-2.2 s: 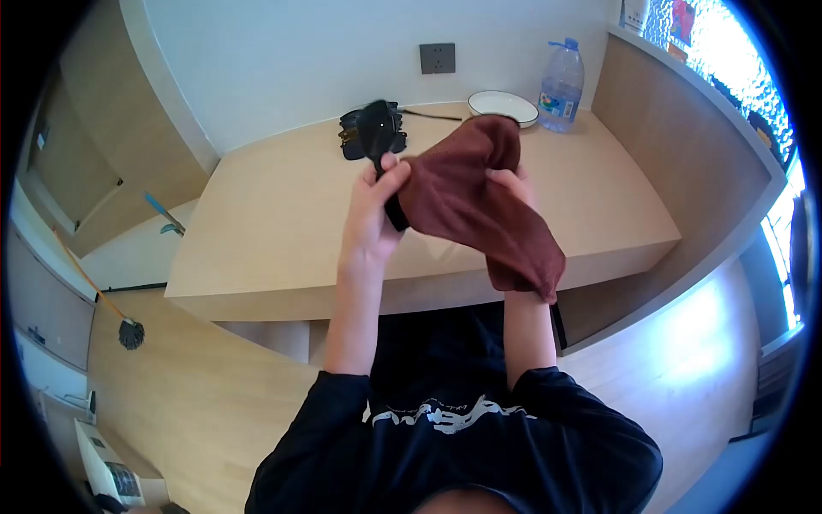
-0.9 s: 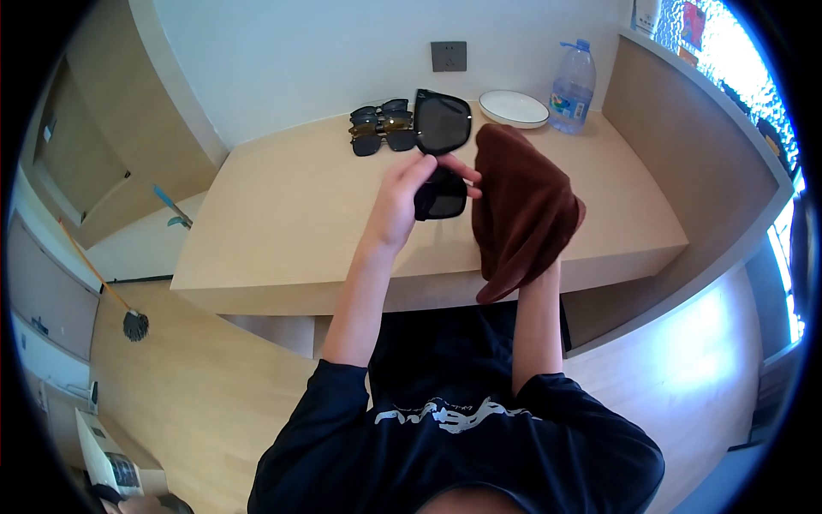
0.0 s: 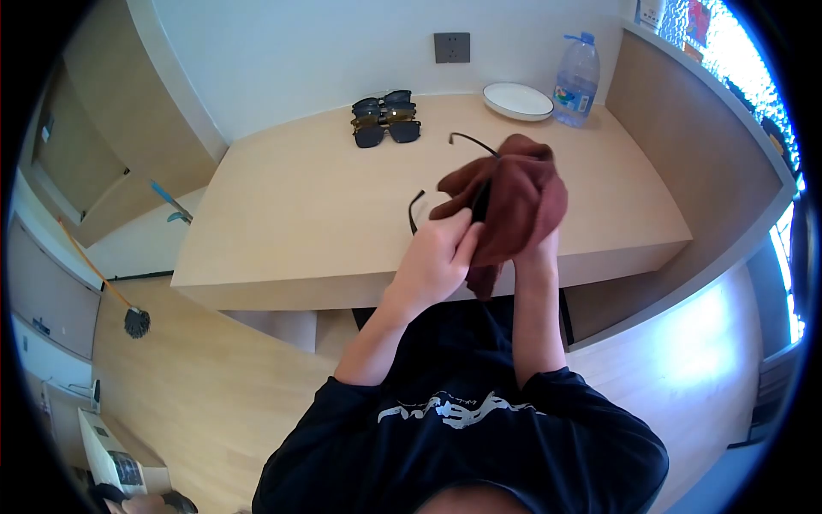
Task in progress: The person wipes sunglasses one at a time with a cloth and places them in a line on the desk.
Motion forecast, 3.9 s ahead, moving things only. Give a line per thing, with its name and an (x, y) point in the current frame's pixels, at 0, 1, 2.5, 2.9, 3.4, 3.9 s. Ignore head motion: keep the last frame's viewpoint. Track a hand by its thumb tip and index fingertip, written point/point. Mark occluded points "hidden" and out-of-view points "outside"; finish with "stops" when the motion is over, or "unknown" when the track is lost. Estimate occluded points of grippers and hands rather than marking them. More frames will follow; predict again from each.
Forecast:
black thick-framed sunglasses: (475, 208) (418, 182) (416, 219) (463, 220) (459, 223) (456, 211)
brown cleaning cloth: (514, 203) (460, 234) (514, 196) (521, 198) (502, 209) (509, 213)
left hand: (476, 220)/(466, 232) (407, 174)/(447, 173) (405, 218)/(432, 236) (463, 225)/(458, 230) (464, 226)/(450, 232) (462, 208)/(413, 152)
right hand: (486, 182)/(485, 163) (424, 230)/(430, 197) (556, 173)/(549, 165) (485, 222)/(479, 150) (472, 194)/(480, 172) (475, 207)/(478, 190)

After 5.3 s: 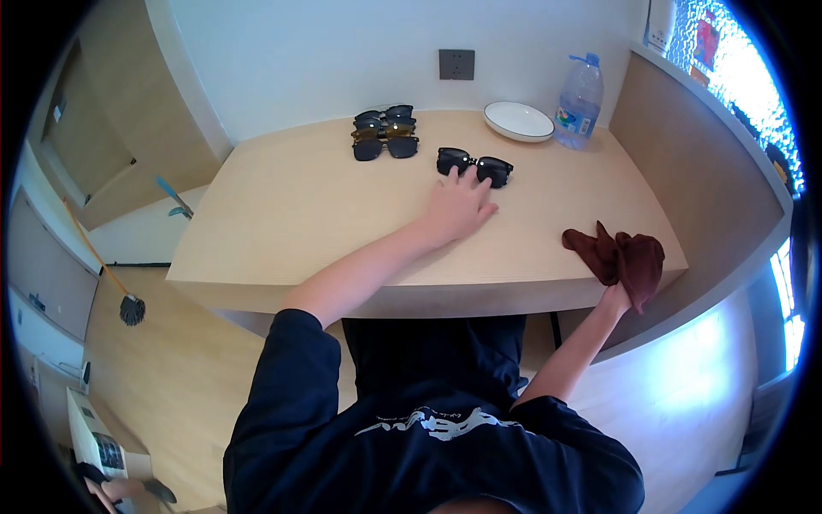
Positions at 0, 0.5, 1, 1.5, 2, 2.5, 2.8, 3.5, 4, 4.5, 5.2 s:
black thick-framed sunglasses: (474, 166) (463, 142) (458, 132) (453, 118) (453, 110) stops
black sunglasses with gold chain arms: (385, 148) (385, 148) (385, 148) (385, 148) (385, 148) (385, 148) (385, 148) (399, 152) (426, 155) (468, 196) (471, 265)
brown cleaning cloth: (623, 260) (622, 260) (621, 257) (617, 254) (614, 249) (562, 226) (542, 222) (540, 226) (490, 220) (490, 235) (532, 250)
left hand: (491, 208)/(486, 181) (497, 175)/(478, 149) (488, 162)/(471, 140) (481, 142)/(464, 126) (482, 133)/(466, 116) (448, 157)/(450, 147) (390, 154)/(386, 138) (391, 151)/(395, 141) (422, 158)/(423, 144) (456, 196)/(469, 186) (474, 284)/(480, 280)
right hand: (623, 245)/(629, 243) (620, 244)/(624, 242) (622, 251)/(622, 243) (617, 248)/(618, 244) (614, 234)/(615, 235) (545, 205)/(554, 207) (502, 212)/(538, 215) (515, 218)/(511, 211) (486, 207)/(486, 197) (472, 210)/(493, 192) (531, 218)/(524, 229)

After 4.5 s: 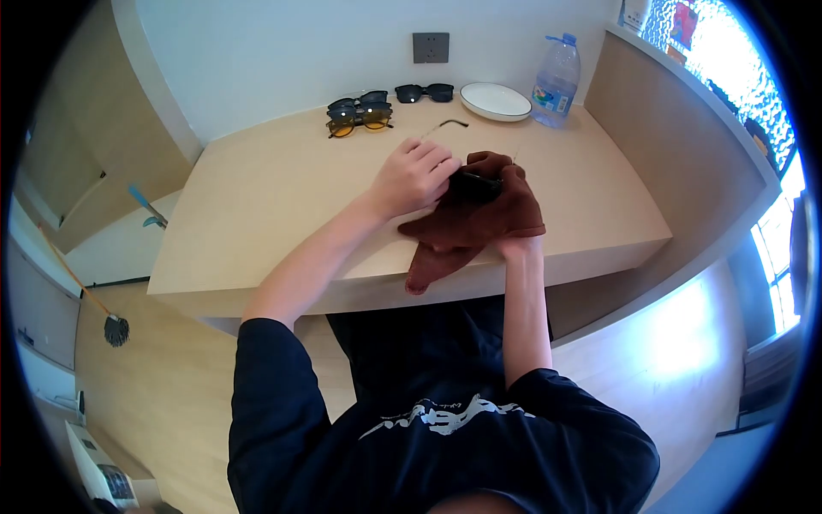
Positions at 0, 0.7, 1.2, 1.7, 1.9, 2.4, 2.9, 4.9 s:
black sunglasses with gold chain arms: (456, 177) (467, 246) (431, 230) (424, 243) (426, 246) (435, 258) (437, 278) (438, 203)
brown cleaning cloth: (482, 215) (531, 227) (504, 261) (485, 253) (486, 256) (489, 261) (504, 264) (489, 235)
left hand: (444, 178)/(458, 166) (472, 265)/(478, 260) (415, 237)/(426, 227) (408, 250)/(403, 246) (421, 253)/(410, 251) (436, 265)/(424, 262) (432, 286)/(426, 283) (425, 201)/(441, 219)
right hand: (463, 191)/(481, 172) (528, 194)/(520, 206) (463, 278)/(452, 245) (452, 265)/(452, 224) (452, 263)/(452, 231) (448, 257)/(459, 226) (472, 248)/(473, 241) (450, 211)/(448, 193)

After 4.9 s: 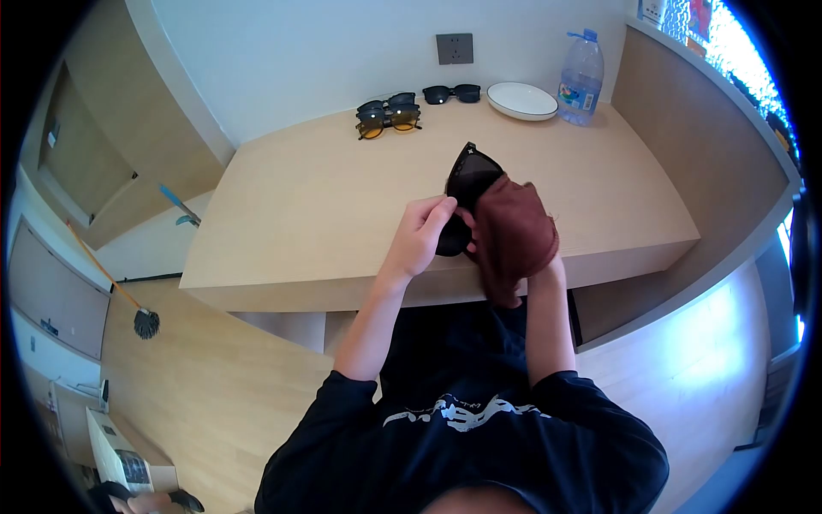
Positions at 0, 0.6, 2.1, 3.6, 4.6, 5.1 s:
black sunglasses with gold chain arms: (462, 202) (433, 198) (413, 203) (411, 201) (405, 199) (402, 199)
brown cleaning cloth: (514, 234) (464, 207) (450, 230) (446, 214) (442, 212) (469, 220)
left hand: (449, 200)/(466, 218) (430, 203)/(438, 215) (405, 208)/(409, 233) (407, 210)/(419, 227) (410, 210)/(425, 224) (397, 200)/(425, 210)
right hand: (475, 210)/(473, 193) (443, 175)/(439, 169) (436, 190)/(433, 175) (427, 171)/(426, 163) (429, 175)/(426, 166) (478, 165)/(468, 160)

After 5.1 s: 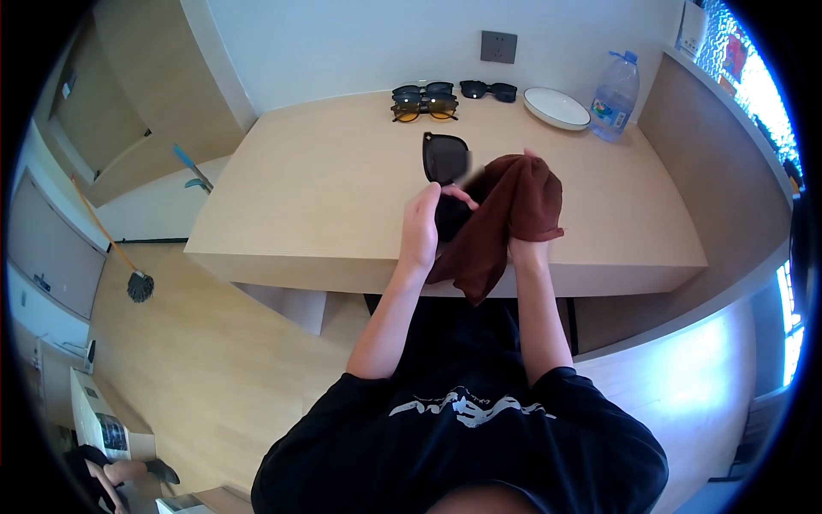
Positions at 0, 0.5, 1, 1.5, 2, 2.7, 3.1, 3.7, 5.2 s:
black sunglasses with gold chain arms: (446, 185) (439, 184) (437, 190) (432, 205) (444, 205) (426, 210) (421, 209) (403, 222) (514, 217)
brown cleaning cloth: (507, 216) (473, 241) (481, 246) (483, 264) (499, 269) (491, 267) (487, 289) (466, 295) (549, 264)
left hand: (441, 185)/(467, 200) (428, 178)/(459, 168) (430, 184)/(462, 170) (427, 201)/(459, 192) (427, 203)/(474, 203) (405, 208)/(455, 208) (394, 202)/(440, 193) (381, 217)/(419, 235) (513, 224)/(505, 223)
right hand: (525, 164)/(513, 157) (459, 197)/(457, 191) (464, 216)/(467, 189) (467, 232)/(461, 192) (486, 234)/(474, 190) (472, 239)/(466, 197) (464, 282)/(459, 267) (450, 273)/(448, 262) (557, 222)/(554, 195)

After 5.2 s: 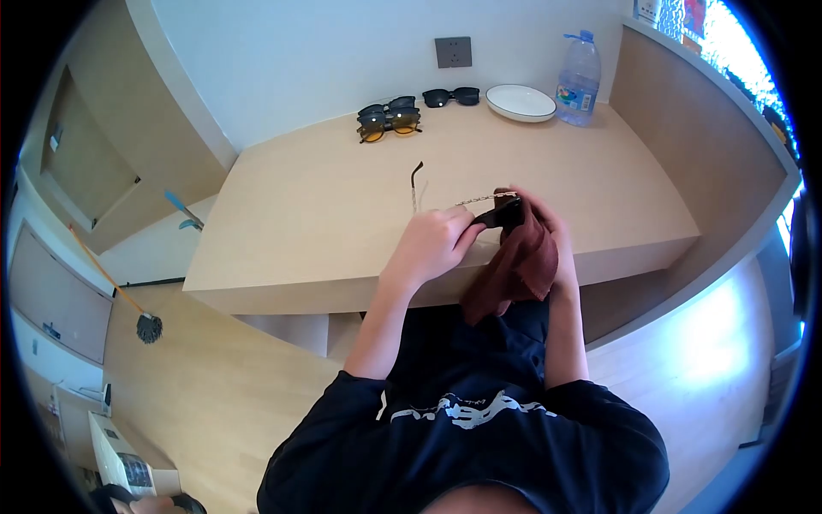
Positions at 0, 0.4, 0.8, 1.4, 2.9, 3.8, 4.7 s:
black sunglasses with gold chain arms: (475, 220) (480, 225) (481, 210) (464, 200) (461, 129) (459, 127) (453, 107)
brown cleaning cloth: (518, 261) (515, 259) (510, 259) (556, 245) (552, 249) (550, 248) (573, 235)
left hand: (475, 228)/(467, 227) (477, 234)/(474, 231) (475, 213)/(452, 170) (460, 194)/(445, 183) (489, 153)/(481, 145) (505, 159)/(489, 133) (495, 131)/(480, 112)
right hand: (520, 218)/(513, 191) (516, 231)/(507, 206) (522, 225)/(511, 202) (592, 205)/(582, 188) (566, 211)/(559, 199) (564, 209)/(559, 198) (579, 191)/(565, 186)

